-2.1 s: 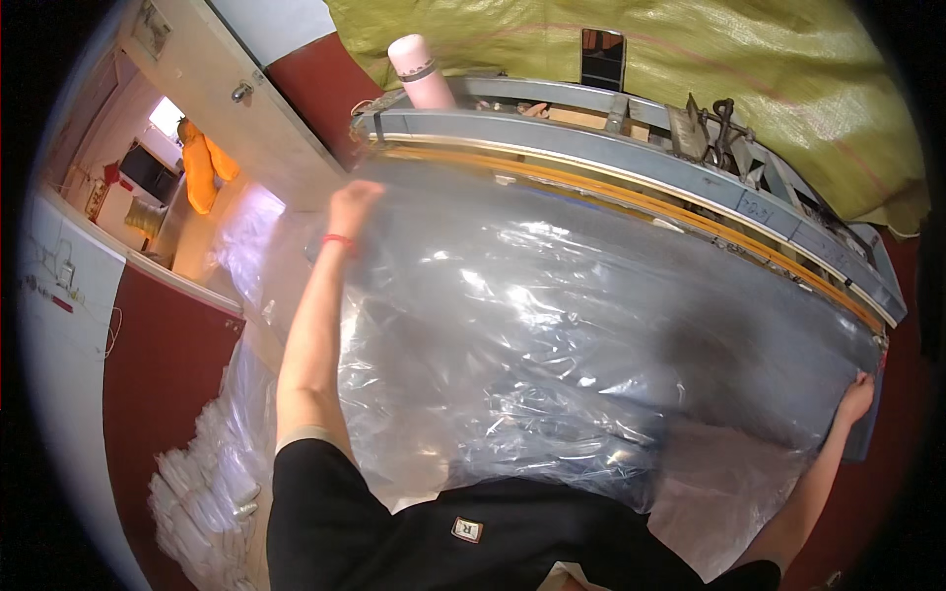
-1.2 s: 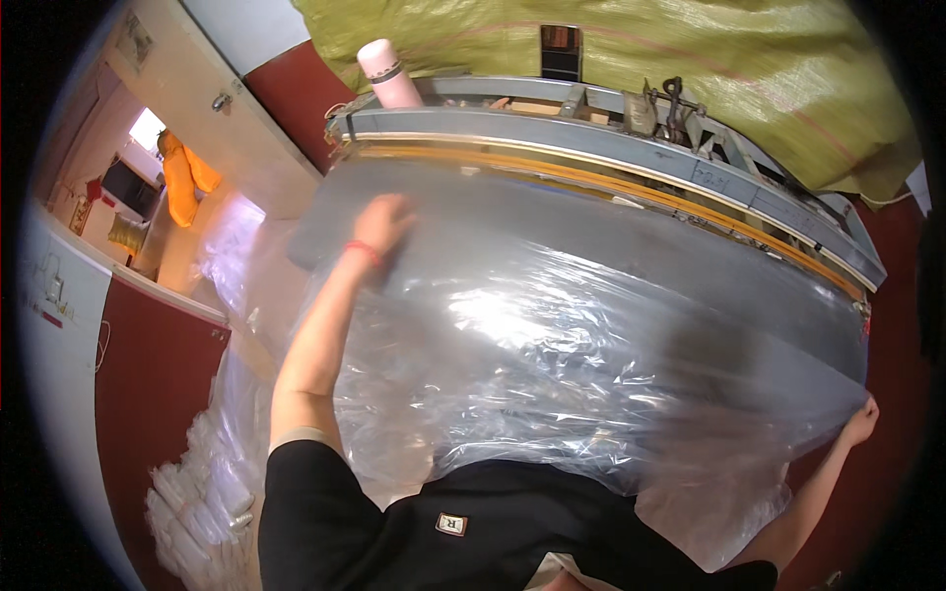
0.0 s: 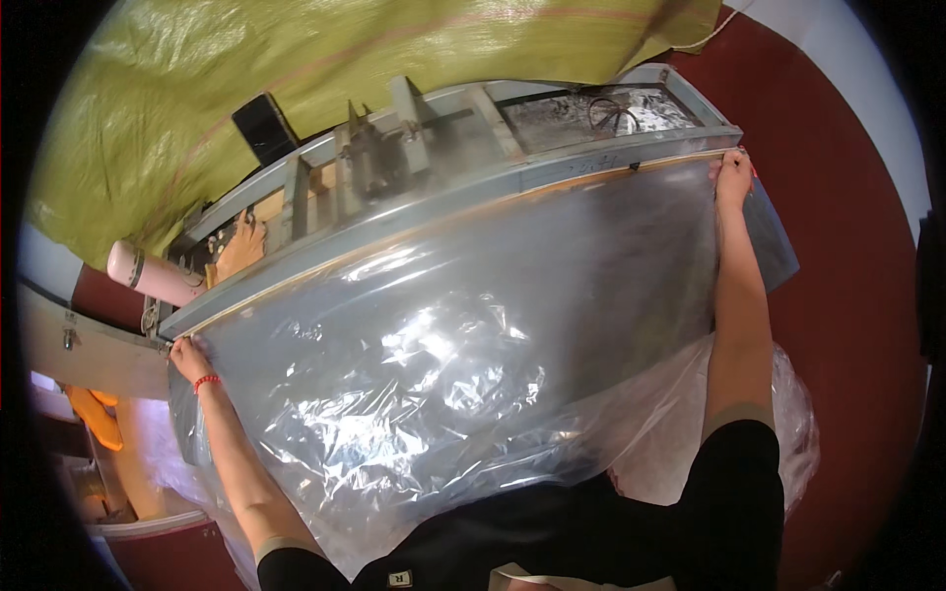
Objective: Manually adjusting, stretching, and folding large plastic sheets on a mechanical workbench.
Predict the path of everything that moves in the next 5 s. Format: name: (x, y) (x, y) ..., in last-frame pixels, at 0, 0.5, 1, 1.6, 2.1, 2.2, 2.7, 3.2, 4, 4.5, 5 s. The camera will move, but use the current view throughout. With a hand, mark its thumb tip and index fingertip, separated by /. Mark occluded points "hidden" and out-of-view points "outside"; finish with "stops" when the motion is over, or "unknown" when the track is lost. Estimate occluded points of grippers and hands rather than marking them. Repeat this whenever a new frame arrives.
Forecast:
large clear plastic sheet: (473, 355) (410, 413) (359, 500) (443, 472) (513, 408) (523, 399) (562, 381) (549, 417) (434, 429) (430, 428) (467, 403)
left hand: (185, 335)/(186, 336) (191, 387)/(191, 386) (219, 475)/(208, 467) (204, 469)/(205, 465) (180, 388)/(161, 391) (186, 380)/(165, 383) (675, 319)/(669, 310) (490, 525)/(509, 523) (272, 431)/(248, 404) (255, 382)/(237, 369) (197, 365)/(200, 365)
right hand: (730, 150)/(725, 154) (784, 199)/(784, 201) (268, 398)/(257, 370) (791, 219)/(790, 223) (765, 222)/(773, 229) (771, 222)/(777, 229) (762, 206)/(763, 211) (767, 210)/(766, 208) (766, 203)/(769, 205) (798, 220)/(793, 218) (780, 184)/(775, 183)

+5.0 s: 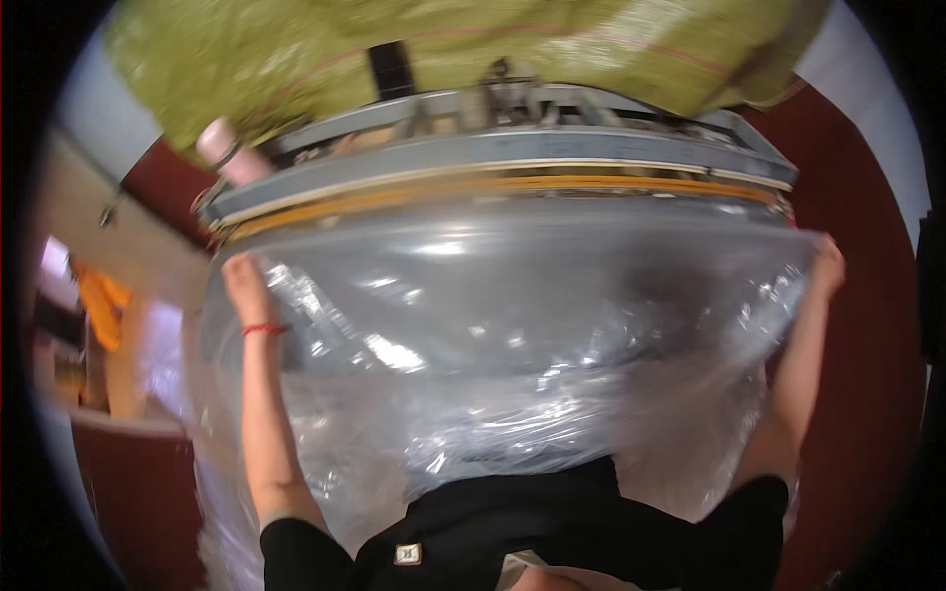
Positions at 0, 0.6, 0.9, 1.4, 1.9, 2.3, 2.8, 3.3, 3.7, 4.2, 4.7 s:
large clear plastic sheet: (525, 347) (536, 308) (508, 320) (435, 352) (457, 391) (517, 408) (504, 428) (466, 387) (489, 352) (582, 375) (604, 383)
left hand: (258, 253)/(259, 253) (258, 221)/(259, 233) (253, 224)/(257, 224) (218, 307)/(216, 302) (347, 445)/(350, 440) (422, 445)/(426, 434) (338, 482)/(337, 477) (214, 284)/(215, 283) (240, 265)/(229, 252) (651, 296)/(643, 298) (715, 357)/(721, 358)
right hand: (824, 243)/(820, 242) (775, 199)/(777, 206) (789, 200)/(791, 203) (364, 217)/(369, 194) (665, 211)/(669, 213) (795, 268)/(796, 271) (832, 289)/(834, 294) (811, 271)/(812, 275) (809, 273)/(813, 276) (798, 267)/(801, 272) (794, 261)/(798, 267)

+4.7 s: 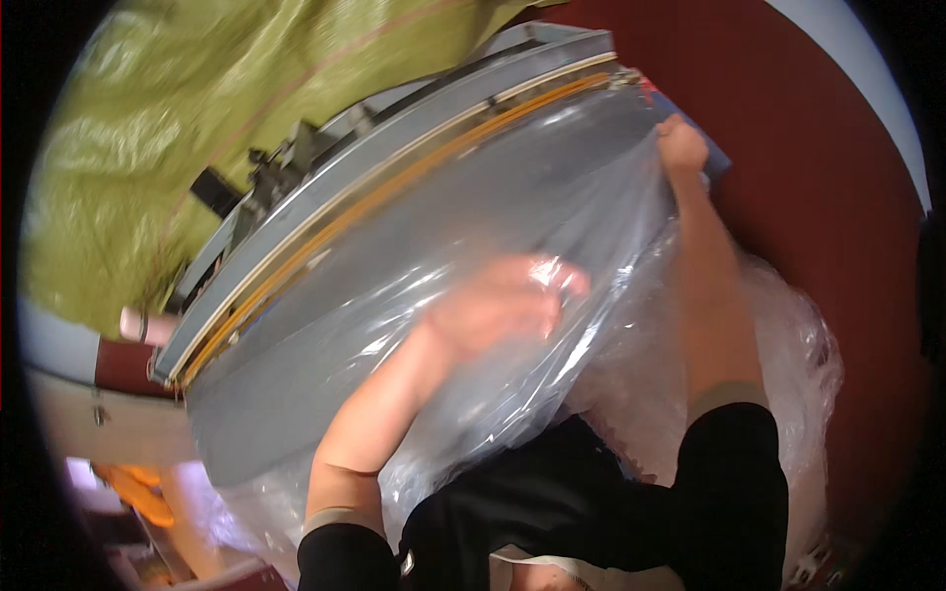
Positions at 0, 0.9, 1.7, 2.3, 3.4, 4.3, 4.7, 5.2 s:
large clear plastic sheet: (495, 362) (395, 396) (400, 400) (410, 344) (397, 366) (334, 462) (352, 413) (376, 405)
left hand: (543, 297)/(559, 291) (255, 410)/(230, 390) (243, 380)/(229, 377) (200, 380)/(206, 383) (214, 382)/(220, 390) (259, 398)/(250, 409) (262, 433)/(253, 431) (238, 428)/(219, 421)
right hand: (662, 125)/(671, 128) (675, 118)/(684, 120) (728, 112)/(726, 112) (620, 87)/(626, 92) (690, 118)/(699, 121) (268, 394)/(268, 396) (483, 135)/(481, 141) (673, 110)/(684, 116)

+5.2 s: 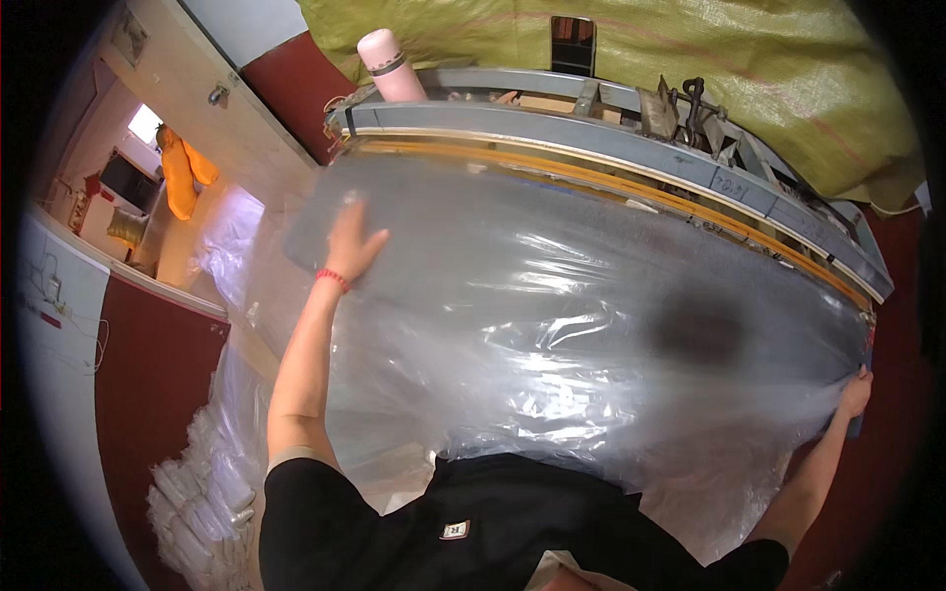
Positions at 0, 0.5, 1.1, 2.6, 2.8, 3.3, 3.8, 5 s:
large clear plastic sheet: (547, 347) (620, 373) (670, 416) (577, 353) (576, 356) (586, 380) (646, 356) (599, 329)
left hand: (384, 233)/(368, 209) (576, 212)/(583, 205) (817, 413)/(817, 406) (468, 253)/(465, 222) (470, 238)/(462, 225) (480, 217)/(468, 211) (413, 156)/(422, 159) (388, 166)/(382, 161)
right hand: (865, 364)/(864, 374) (866, 359)/(862, 362) (863, 358)/(858, 363) (867, 365)/(864, 370) (873, 373)/(868, 375) (893, 445)/(893, 437) (883, 342)/(881, 340) (716, 196)/(726, 186)

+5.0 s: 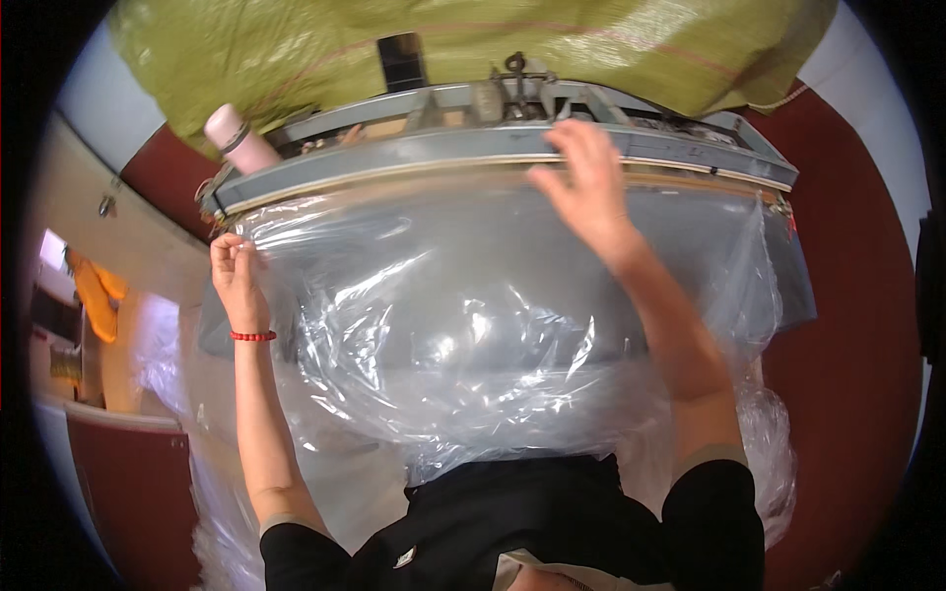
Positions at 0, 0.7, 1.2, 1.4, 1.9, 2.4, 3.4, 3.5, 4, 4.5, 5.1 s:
large clear plastic sheet: (495, 325) (502, 350) (506, 359) (509, 346) (510, 356) (505, 353) (519, 346) (521, 344) (521, 326) (508, 322) (504, 358)
left hand: (250, 243)/(244, 240) (309, 380)/(307, 349) (366, 270)/(358, 241) (331, 302)/(314, 256) (330, 253)/(334, 251) (303, 252)/(296, 243) (350, 222)/(336, 215) (349, 224)/(336, 216) (279, 215)/(284, 220) (269, 217)/(271, 224) (310, 271)/(306, 268)
right hand: (562, 159)/(569, 146) (763, 269)/(764, 271) (764, 269)/(767, 274) (765, 270)/(768, 275) (766, 272)/(770, 279) (766, 270)/(768, 276) (778, 282)/(776, 287) (779, 281)/(776, 285) (736, 197)/(735, 200) (728, 186)/(731, 190) (753, 312)/(757, 328)

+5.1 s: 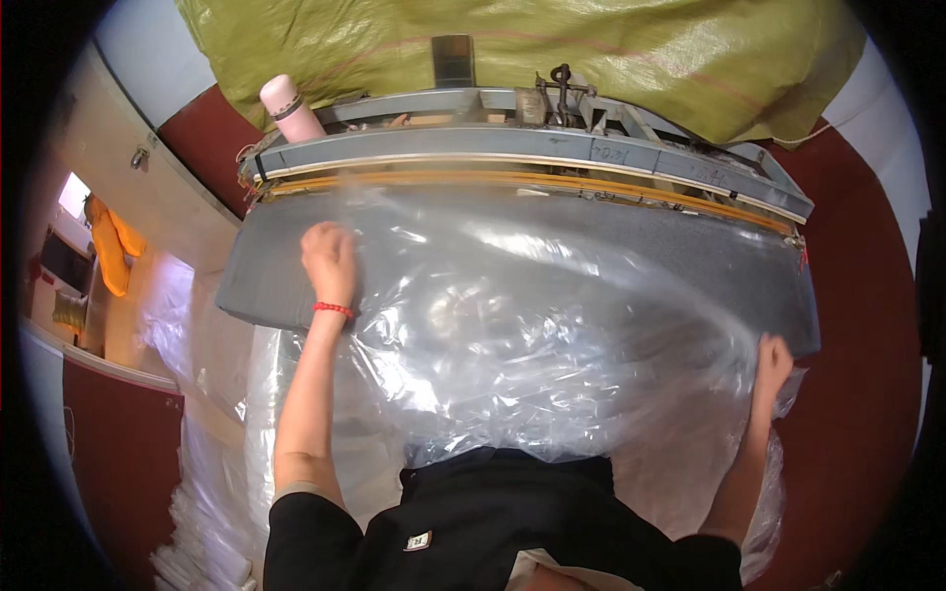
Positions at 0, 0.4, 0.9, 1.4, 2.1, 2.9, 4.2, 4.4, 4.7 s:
large clear plastic sheet: (525, 347) (484, 387) (477, 378) (446, 345) (437, 330) (343, 380) (285, 327) (377, 336) (455, 353)
left hand: (351, 238)/(347, 235) (487, 295)/(495, 282) (423, 329)/(425, 309) (192, 255)/(188, 254) (269, 219)/(258, 207) (213, 394)/(213, 395) (81, 442)/(67, 438) (267, 507)/(262, 497) (255, 437)/(256, 434)
right hand: (765, 341)/(767, 357) (660, 336)/(664, 326) (584, 189)/(572, 192) (801, 268)/(796, 269) (811, 288)/(817, 295) (769, 202)/(771, 197) (566, 55)/(544, 29) (609, 193)/(584, 172) (664, 272)/(648, 251)

